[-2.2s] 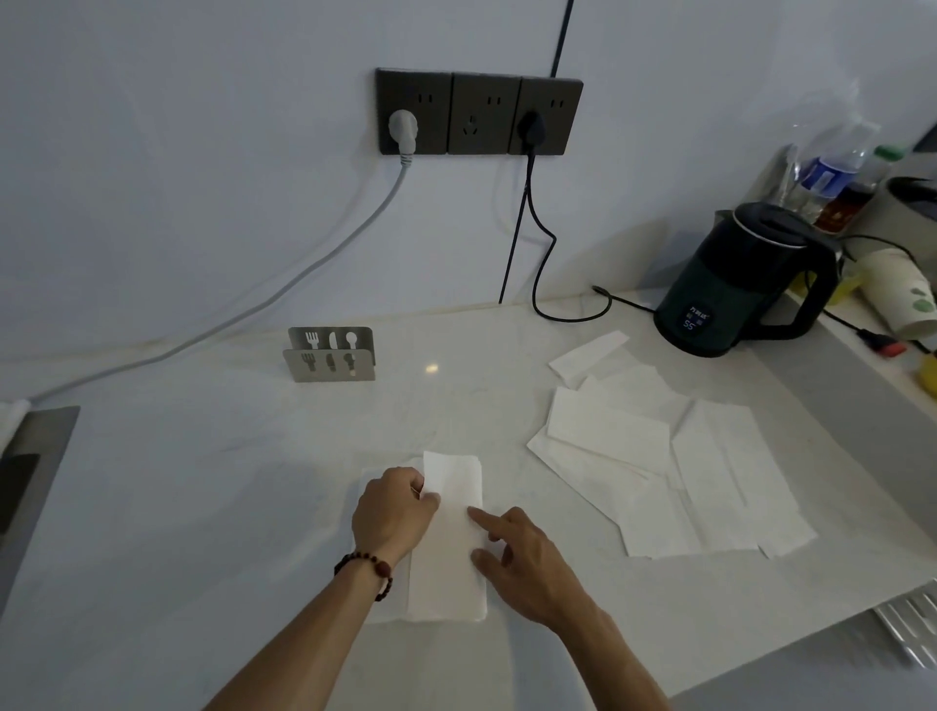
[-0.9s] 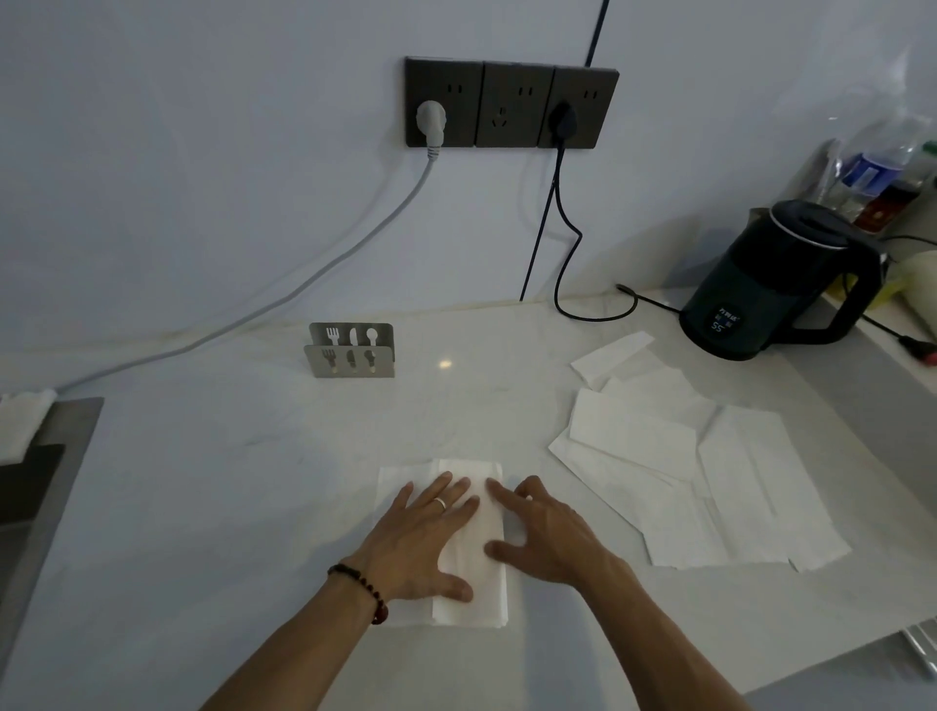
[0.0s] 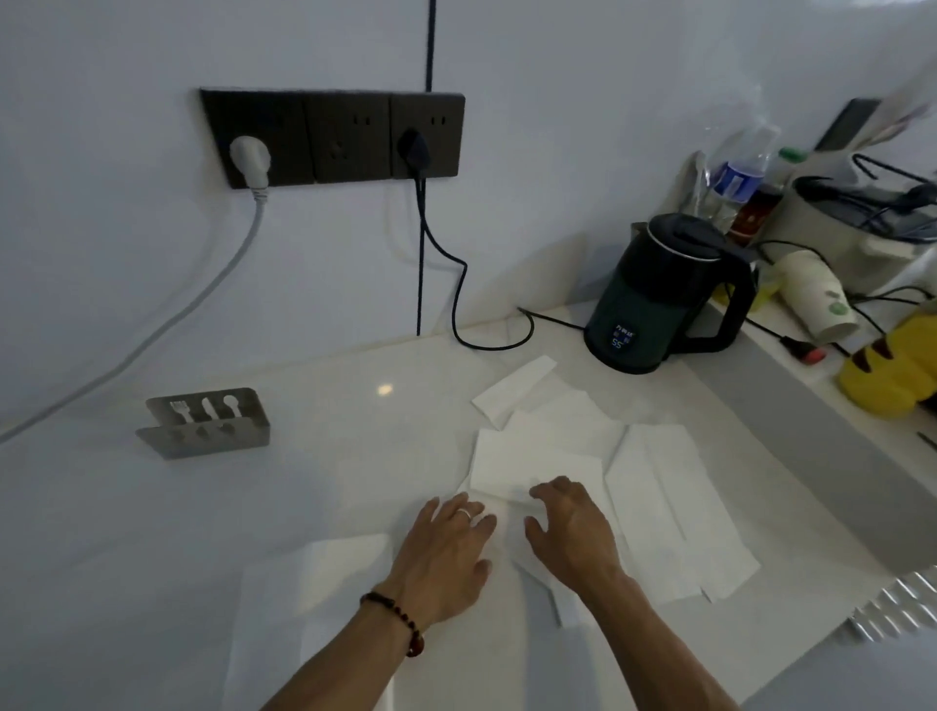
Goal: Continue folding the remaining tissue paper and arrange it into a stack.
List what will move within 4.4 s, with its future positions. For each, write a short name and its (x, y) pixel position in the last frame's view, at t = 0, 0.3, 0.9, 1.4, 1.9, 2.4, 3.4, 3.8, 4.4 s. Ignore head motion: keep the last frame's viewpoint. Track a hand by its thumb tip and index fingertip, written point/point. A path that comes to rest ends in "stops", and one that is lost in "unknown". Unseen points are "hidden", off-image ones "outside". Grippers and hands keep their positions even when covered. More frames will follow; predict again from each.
white tissue sheet: (534, 469) (525, 457) (532, 472) (492, 542) (555, 498) (452, 549) (386, 638) (384, 638) (376, 638)
left hand: (488, 548)/(493, 500) (487, 541)/(493, 500) (495, 460)/(513, 460) (480, 501)/(496, 508) (508, 447)/(566, 492) (396, 497)/(438, 541) (320, 631)/(297, 663) (319, 634)/(299, 658) (321, 633)/(286, 656)
right hand: (526, 514)/(530, 488) (527, 503)/(529, 498) (552, 438)/(536, 454) (520, 503)/(515, 501) (556, 498)/(535, 502) (474, 528)/(461, 510) (420, 604)/(434, 631) (420, 607)/(432, 632) (373, 637)/(384, 587)

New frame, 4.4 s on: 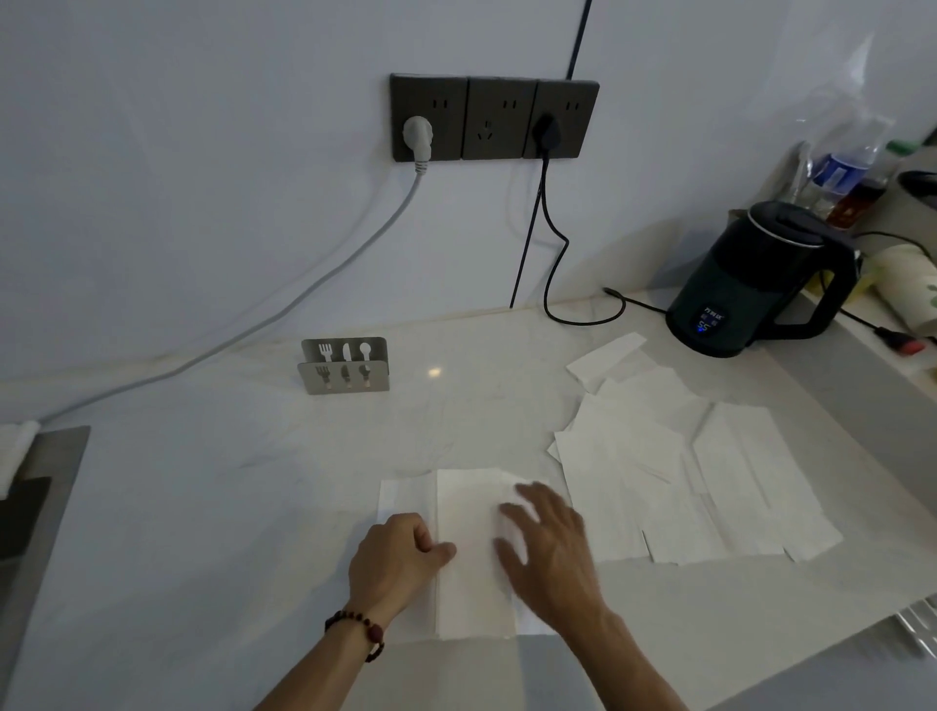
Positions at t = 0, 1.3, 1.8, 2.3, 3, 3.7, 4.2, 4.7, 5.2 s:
folded white tissue stack: (407, 497) (463, 557) (479, 600) stops
white tissue sheet: (490, 554) (544, 601) stops
white tissue sheet: (597, 495) (597, 495) (597, 495) (604, 499) (568, 495) (515, 470) (512, 468) (512, 468) (502, 465)
left hand: (455, 539)/(429, 552) (450, 529)/(454, 502) (465, 613)/(475, 508) (554, 552)/(552, 512) (561, 473)/(556, 475) (509, 464)/(489, 449) (504, 464)/(483, 447) (505, 463)/(482, 447) (496, 460)/(473, 445)
right hand: (495, 548)/(502, 510) (473, 594)/(472, 502) (486, 561)/(486, 516) (603, 591)/(602, 563) (591, 509)/(587, 514) (553, 514)/(553, 496) (545, 511)/(546, 497) (539, 519)/(537, 499) (527, 510)/(522, 521)

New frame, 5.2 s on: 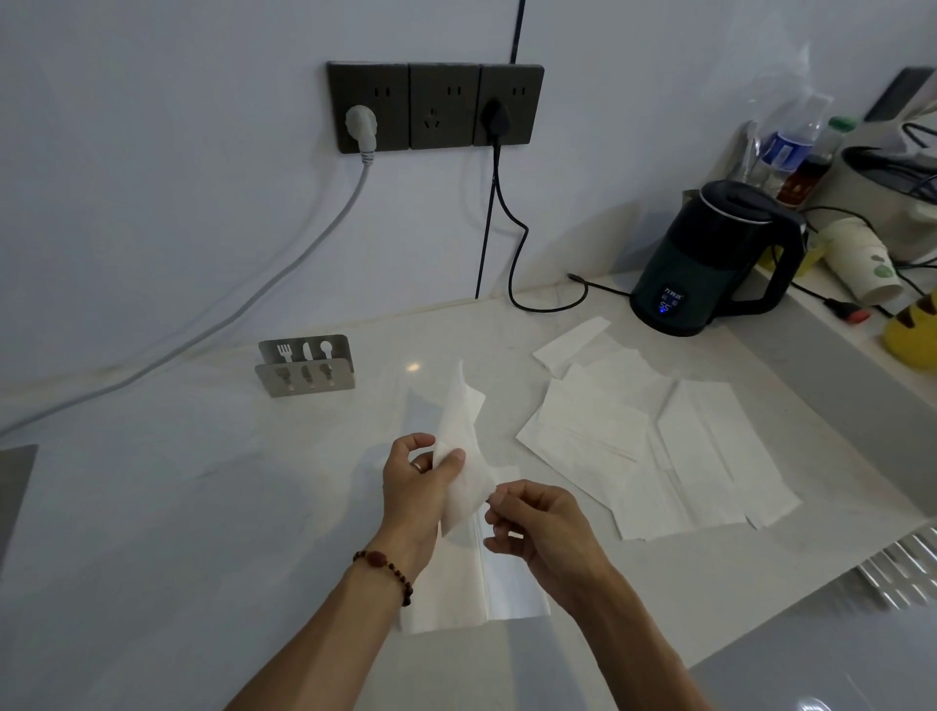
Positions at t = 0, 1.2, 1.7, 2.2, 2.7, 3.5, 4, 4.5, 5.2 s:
white tissue sheet: (508, 586) (508, 586) (508, 586) (508, 586) (508, 586) (508, 586) (495, 540) (449, 546) (445, 546)
white tissue sheet: (463, 454) (479, 472) (416, 536) (404, 549) (405, 548) (369, 509) stops
left hand: (459, 450)/(436, 436) (431, 476)/(437, 460) (383, 501)/(389, 504) (367, 505)/(366, 509) (372, 508)/(374, 512) (390, 515)/(365, 481) (471, 590)/(472, 519) (434, 501)/(408, 529) (432, 513)/(422, 494)
right hand: (490, 497)/(485, 509) (521, 477)/(495, 480) (456, 505)/(454, 524) (450, 524)/(458, 541) (471, 526)/(473, 541) (501, 510)/(511, 511) (521, 539)/(536, 514) (479, 531)/(467, 517) (459, 547)/(465, 504)

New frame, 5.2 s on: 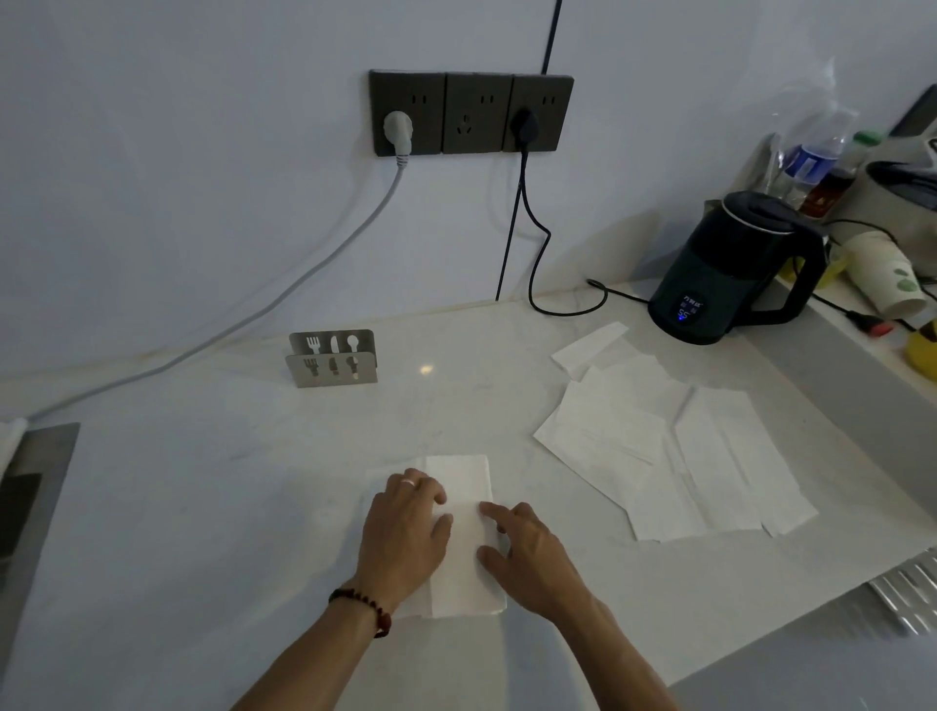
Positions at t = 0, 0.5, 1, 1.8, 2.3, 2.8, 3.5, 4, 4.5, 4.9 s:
white tissue sheet: (463, 537) (461, 563) (461, 563) (461, 563) (461, 563) hidden hidden hidden hidden hidden
white tissue sheet: (381, 484) (381, 484) (381, 484) (381, 484) (381, 484) (381, 484) (381, 484) (381, 484) (381, 484) (395, 541)
white tissue sheet: (593, 443) (593, 443) (590, 433) (568, 413) (529, 464) (498, 523) (485, 531) (485, 531) (535, 496) (535, 496)
left hand: (452, 503)/(442, 485) (489, 501)/(491, 471) (558, 437)/(524, 409) (535, 383)/(566, 375) (489, 417)/(504, 422) (454, 506)/(465, 492) (448, 510)/(423, 525) (447, 514)/(419, 527) (395, 490)/(376, 492) (384, 513)/(372, 523)
right hand: (477, 538)/(482, 497) (528, 504)/(525, 485) (610, 460)/(609, 443) (588, 414)/(601, 391) (556, 457)/(549, 450) (535, 499)/(538, 516) (528, 511)/(543, 532) (530, 508)/(550, 527) (475, 528)/(484, 496) (433, 578)/(432, 505)

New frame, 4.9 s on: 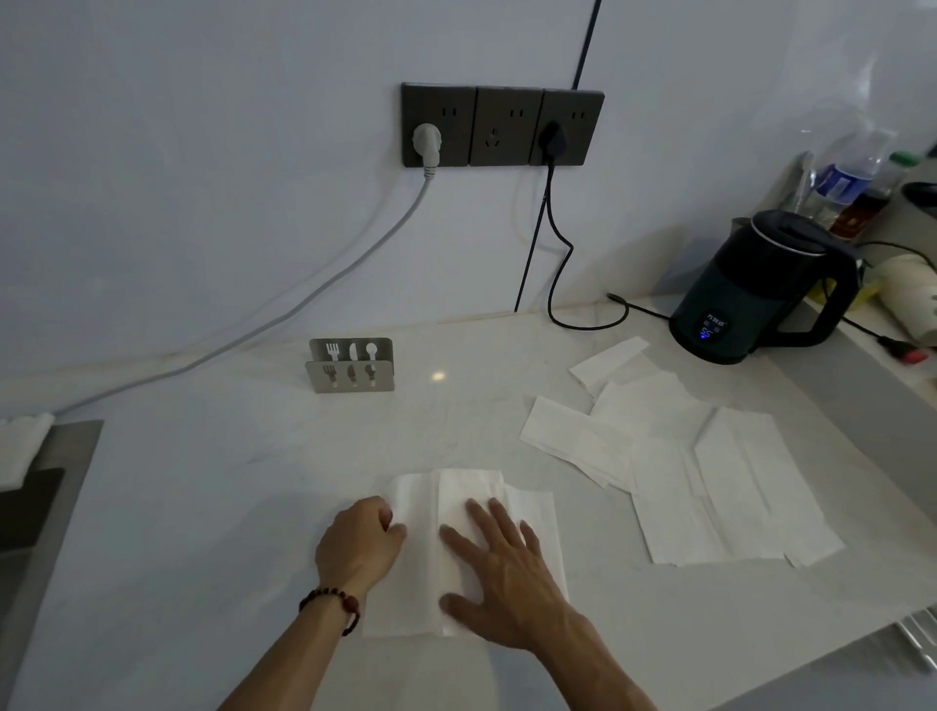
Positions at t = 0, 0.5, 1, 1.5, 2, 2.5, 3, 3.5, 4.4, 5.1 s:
white tissue sheet: (407, 554) (470, 551) (468, 510) (468, 510) (468, 510) (468, 510) (468, 510) (468, 510) hidden hidden
white tissue sheet: (577, 438) (577, 438) (577, 438) (577, 438) (581, 421) (575, 402) (605, 417) (508, 478) (431, 546) (427, 545)
left hand: (396, 525)/(385, 534) (440, 493)/(441, 500) (484, 583)/(483, 508) (493, 543)/(488, 497) (547, 483)/(540, 452) (548, 466)/(537, 443) (554, 422)/(577, 442) (462, 447)/(475, 461) (414, 503)/(416, 515) (410, 506)/(407, 516)
right hand: (445, 595)/(445, 520) (510, 510)/(501, 493) (497, 542)/(512, 500) (517, 530)/(524, 510) (586, 460)/(587, 450) (576, 424)/(577, 431) (576, 436)/(559, 440) (552, 460)/(543, 466) (506, 537)/(505, 549) (505, 539)/(506, 552)

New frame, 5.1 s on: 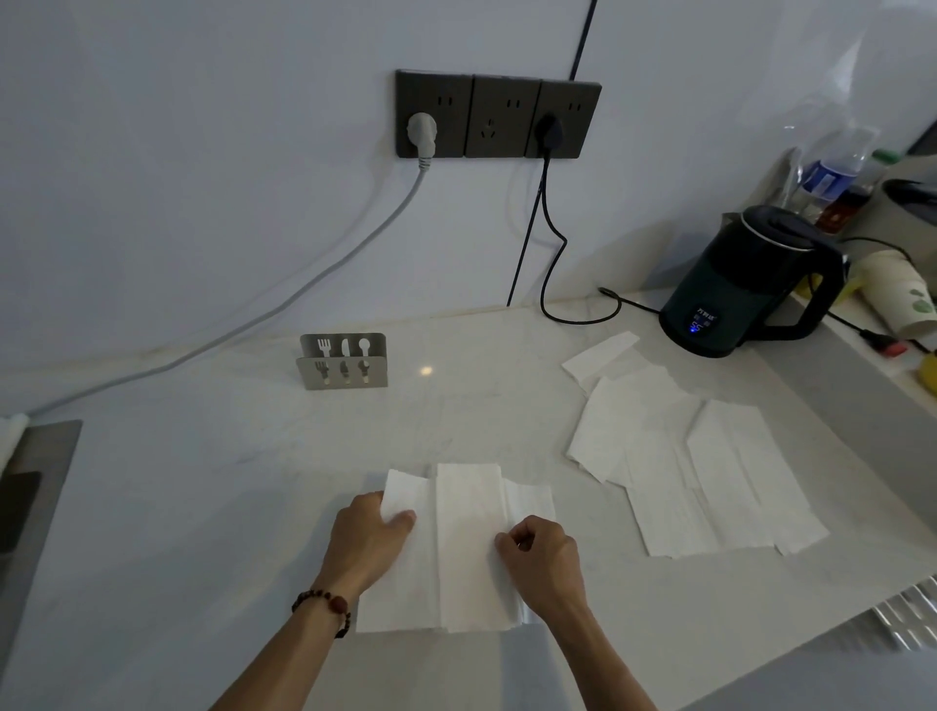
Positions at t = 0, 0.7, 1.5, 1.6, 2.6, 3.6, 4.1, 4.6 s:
white tissue sheet: (530, 500) (533, 539) (481, 549) (480, 549) (476, 513) stops
white tissue sheet: (444, 550) (394, 522) stops
white tissue sheet: (612, 428) (612, 428) (612, 428) (612, 428) (612, 428) (561, 442) (548, 409) (504, 481)
left hand: (408, 504)/(405, 513) (503, 604)/(503, 523) (458, 514)/(453, 526) (458, 514)/(455, 519) (470, 554)/(467, 524) (604, 439)/(597, 454) (583, 391)/(605, 386) (507, 426)/(542, 438)
right hand: (504, 534)/(506, 548) (545, 551)/(569, 513) (518, 529)/(507, 512) (509, 536)/(500, 507) (504, 538)/(504, 502) (639, 466)/(634, 463) (645, 424)/(633, 432) (587, 455)/(592, 418)

